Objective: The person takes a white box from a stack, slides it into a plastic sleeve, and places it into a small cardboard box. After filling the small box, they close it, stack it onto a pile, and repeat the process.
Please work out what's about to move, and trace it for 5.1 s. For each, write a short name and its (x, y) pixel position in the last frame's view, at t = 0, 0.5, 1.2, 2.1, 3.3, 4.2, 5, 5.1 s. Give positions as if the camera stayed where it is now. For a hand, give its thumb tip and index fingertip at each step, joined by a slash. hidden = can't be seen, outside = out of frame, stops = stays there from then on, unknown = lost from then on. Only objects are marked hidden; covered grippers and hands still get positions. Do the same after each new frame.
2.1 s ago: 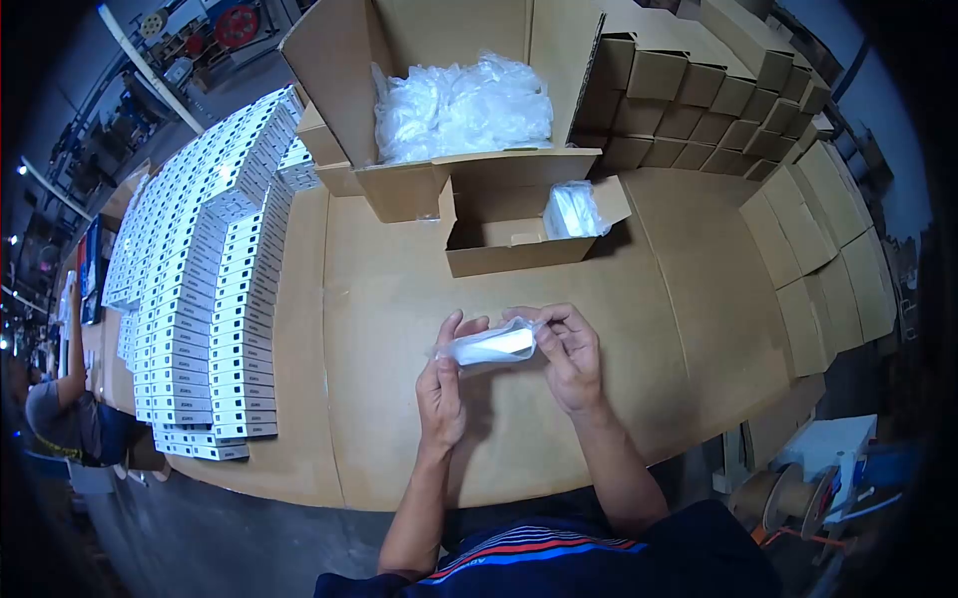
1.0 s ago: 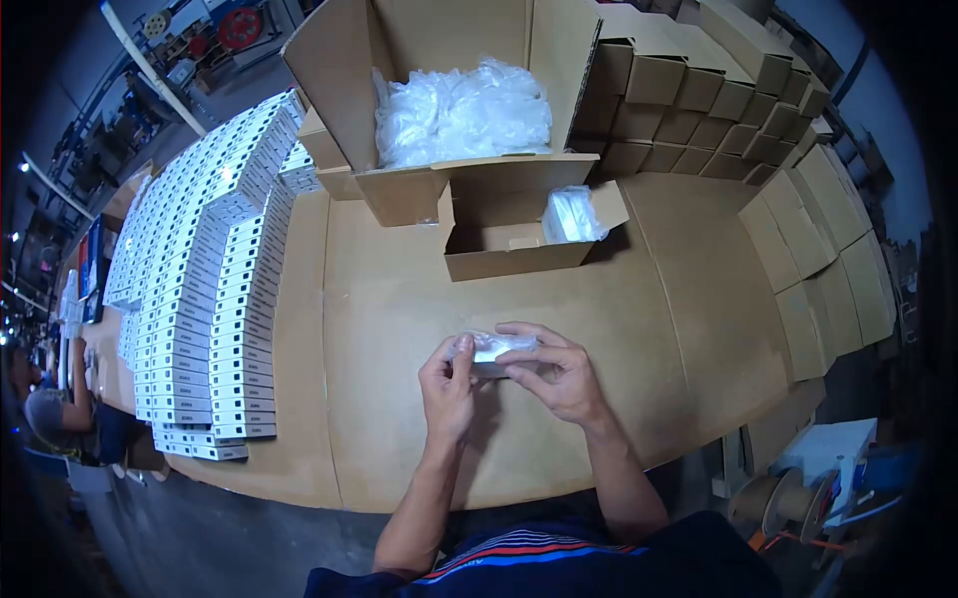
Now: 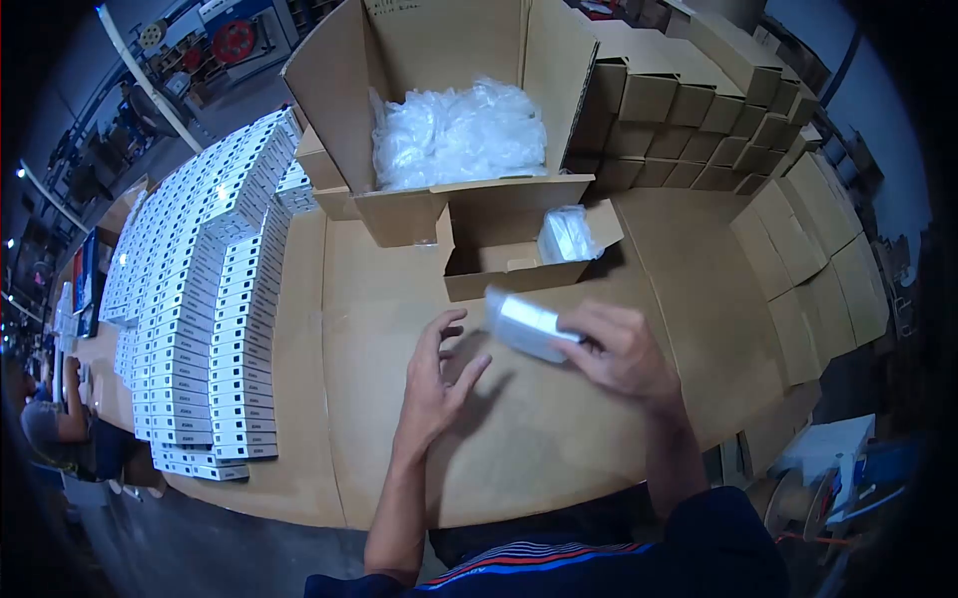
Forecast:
white box in clear plastic sleeve: (530, 326) (557, 226) (549, 236) stops
white box with logo: hidden hidden hidden (213, 232) (539, 57) (508, 168) (543, 345) (548, 344)
clear plastic sleeve: hidden hidden hidden hidden hidden (443, 177) (486, 358) (495, 376)
left hand: (480, 353)/(465, 316) (463, 327)/(447, 274) (451, 324)/(435, 273) (226, 241)/(212, 214) (468, 124)/(459, 114) (376, 139)/(370, 151) (492, 368)/(489, 354) (493, 370)/(485, 358)
right hand: (556, 342)/(561, 323) (559, 249)/(570, 236) (550, 256)/(558, 252) (253, 217)/(224, 179) (533, 84)/(516, 62) (498, 173)/(491, 210) (523, 374)/(522, 369) (530, 371)/(526, 370)

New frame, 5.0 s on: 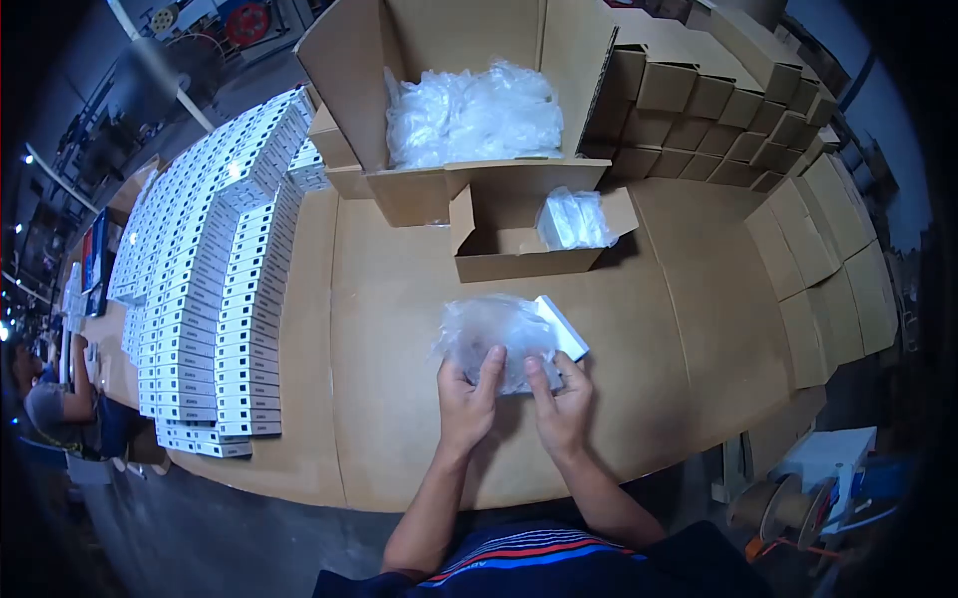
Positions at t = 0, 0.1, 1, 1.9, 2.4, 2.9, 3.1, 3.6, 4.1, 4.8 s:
white box with logo: (552, 330) (558, 330) (572, 314) (512, 333) (489, 333) (496, 345) (499, 346) (505, 354) (509, 356) (511, 360)
clear plastic sleeve: (494, 341) (503, 359) (508, 386) (504, 378) (491, 368) (496, 345) (496, 346) (503, 354) stops
left hand: (500, 351)/(497, 337) (501, 354)/(493, 341) (519, 396)/(495, 372) (493, 360)/(477, 340) (448, 346)/(451, 333) (447, 346)/(446, 343) (452, 344)/(448, 337) (469, 340)/(485, 337) (462, 334)/(478, 336) (474, 343)/(493, 345)
right hand: (531, 359)/(530, 354) (538, 356)/(534, 355) (589, 325)/(605, 288) (557, 323)/(521, 313) (533, 358)/(534, 350) (549, 332)/(548, 331) (533, 337)/(543, 331) (537, 353)/(535, 349) (520, 370)/(534, 334) (552, 353)/(546, 342)

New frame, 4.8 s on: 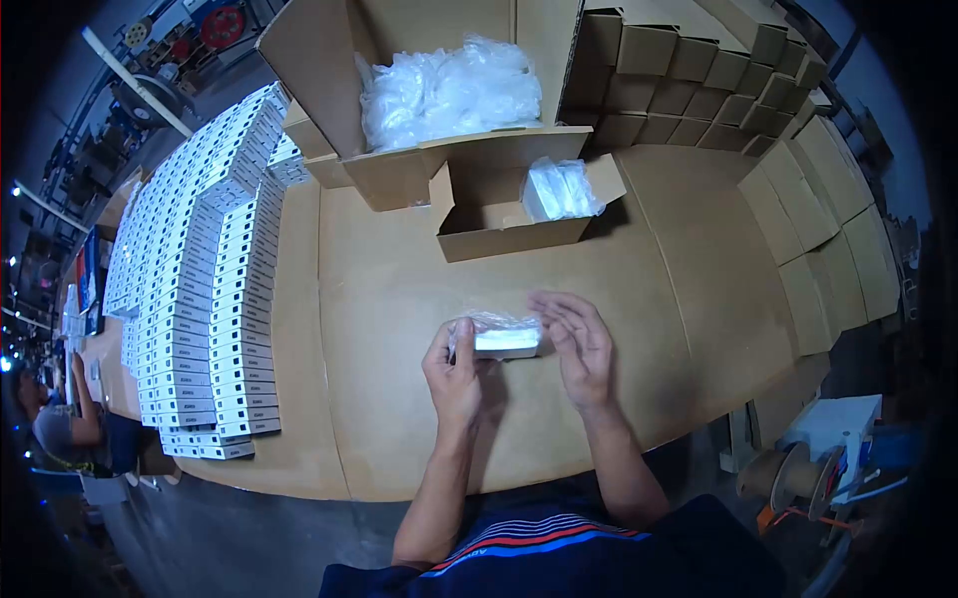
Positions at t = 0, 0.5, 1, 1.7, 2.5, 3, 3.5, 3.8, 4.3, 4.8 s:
white box with logo: (501, 338) (509, 342) (497, 346) (541, 175) (537, 196) (529, 196) stops
clear plastic sleeve: (498, 333) (503, 336) (493, 347) (541, 174) (537, 196) (529, 196) stops
white box with logo: hidden hidden hidden hidden hidden hidden (214, 201) (208, 207) (368, 163) outside
left hand: (462, 323)/(482, 324) (497, 344)/(465, 291) (501, 358)/(497, 337) (473, 292)/(446, 230) (472, 296)/(439, 232) (230, 207)/(200, 186) (217, 204)/(214, 192) (215, 227)/(205, 212) (353, 222)/(343, 195) (502, 61)/(499, 50)
right hand: (542, 328)/(536, 318) (518, 360)/(515, 330) (531, 361)/(523, 341) (551, 208)/(560, 198) (524, 220)/(535, 207) (277, 206)/(250, 154) (250, 175)/(220, 148) (243, 186)/(226, 142) (382, 181)/(362, 178) outside

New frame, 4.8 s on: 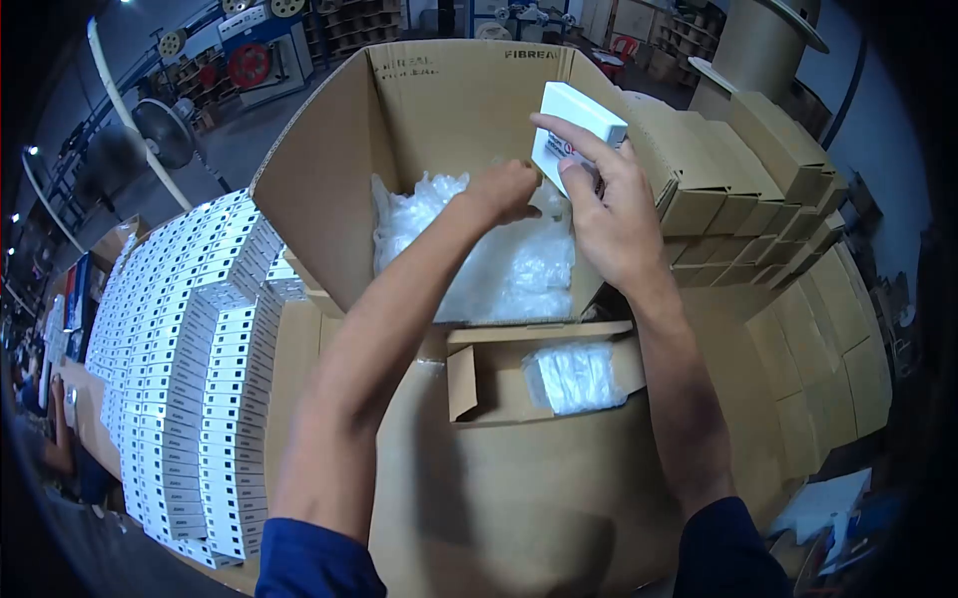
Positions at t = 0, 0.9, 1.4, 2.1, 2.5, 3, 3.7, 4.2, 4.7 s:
white box with logo: (576, 138) (545, 372) (542, 506) (564, 490) (547, 517) (558, 509) (626, 491) (555, 535) (512, 502)
clear plastic sleeve: hidden (468, 370) (489, 512) (514, 522) (520, 546) (517, 496) (521, 535) (519, 544) (514, 536)
left hand: (535, 205)/(532, 190) (399, 335)/(391, 334) (432, 511)/(400, 502) (459, 541)/(422, 543) (513, 526)/(498, 522) (498, 541)/(489, 523) (517, 548)/(510, 527) (528, 548)/(517, 520) (473, 525)/(497, 508)
right hand: (571, 163)/(542, 122) (492, 409)/(507, 392) (506, 545)/(510, 523) (541, 526)/(541, 517) (533, 552)/(534, 532) (552, 530)/(543, 521) (635, 507)/(691, 458) (570, 539)/(599, 515) (553, 500)/(551, 473)

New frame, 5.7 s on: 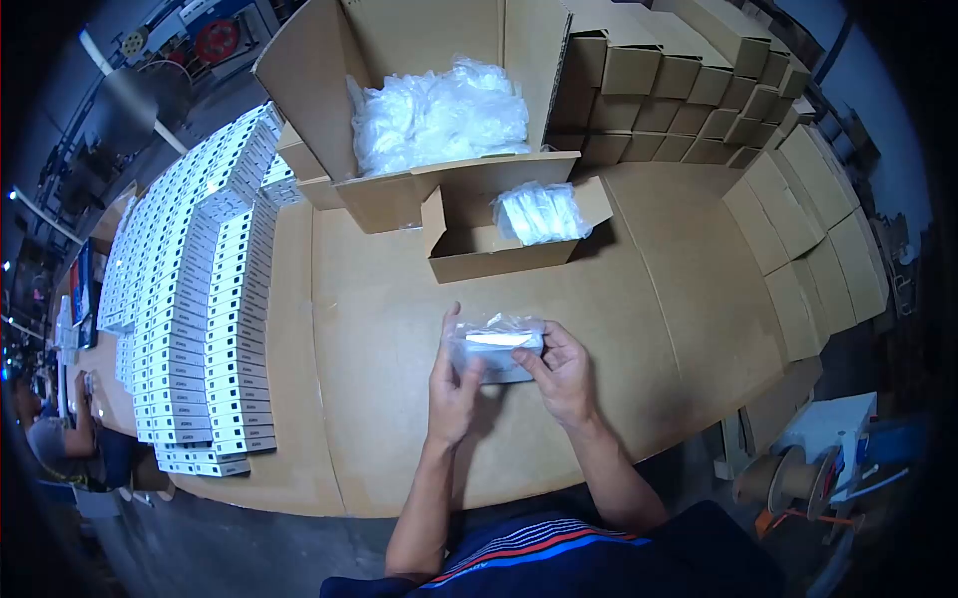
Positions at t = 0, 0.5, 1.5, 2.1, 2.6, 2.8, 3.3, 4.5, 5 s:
white box with logo: (498, 351) (499, 362) (479, 349) (502, 211) stops
clear plastic sleeve: (498, 347) (498, 360) (478, 351) (502, 209) (504, 222) stops
white box with logo: hidden hidden hidden hidden hidden hidden (206, 201) (462, 33) (456, 38)
left hand: (468, 352)/(461, 317) (467, 348)/(483, 343) (478, 365)/(464, 326) (501, 282)/(492, 251) (476, 309)/(475, 279) (307, 279)/(299, 267) (214, 215)/(200, 193) (379, 132)/(384, 126) (393, 35)/(376, 38)
right hand: (513, 355)/(516, 327) (520, 348)/(514, 338) (516, 359)/(509, 336) (509, 233)/(519, 224) (509, 234)/(518, 236) (476, 237)/(480, 187) (243, 197)/(223, 167) (459, 63)/(444, 53) (417, 50)/(429, 52)

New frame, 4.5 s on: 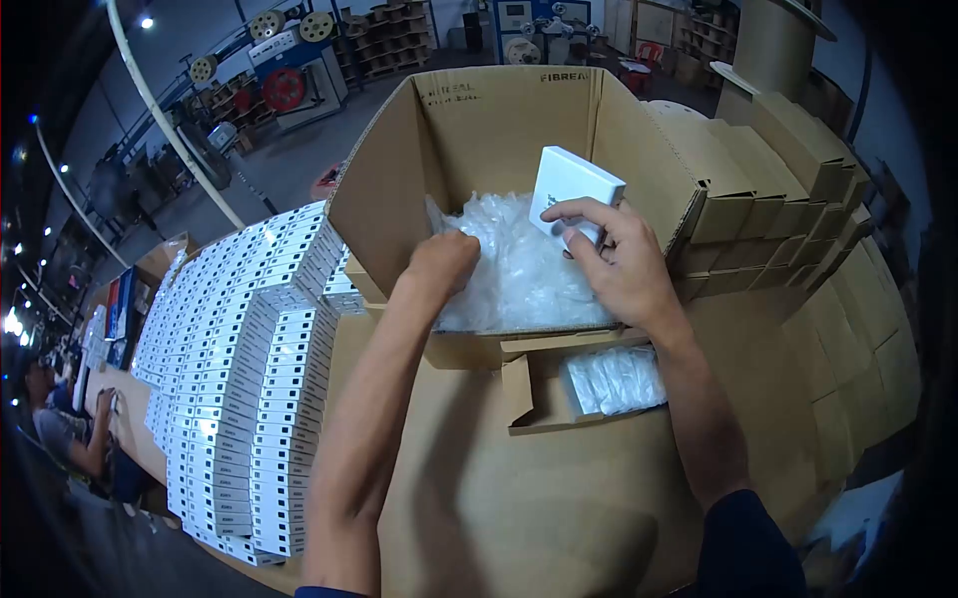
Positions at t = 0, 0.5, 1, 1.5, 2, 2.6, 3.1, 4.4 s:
white box with logo: (575, 194) (559, 186) (580, 170) (603, 325) (631, 484) (619, 488) (610, 485) (626, 496)
clear plastic sleeve: hidden (500, 180) (519, 197) (532, 375) (556, 509) (578, 521) (569, 510) (551, 509)
left hand: (460, 270)/(464, 262) (489, 171)/(468, 169) (475, 176)/(443, 180) (503, 373)/(484, 360) (521, 529)/(497, 510) (583, 531)/(573, 529) (579, 501)/(559, 497) (562, 526)/(534, 491)
right hand: (570, 234)/(553, 219) (518, 199)/(527, 197) (559, 173)/(557, 185) (595, 348)/(585, 349) (600, 522)/(613, 506) (593, 525)/(602, 513) (589, 517)/(598, 504) (601, 530)/(599, 527)

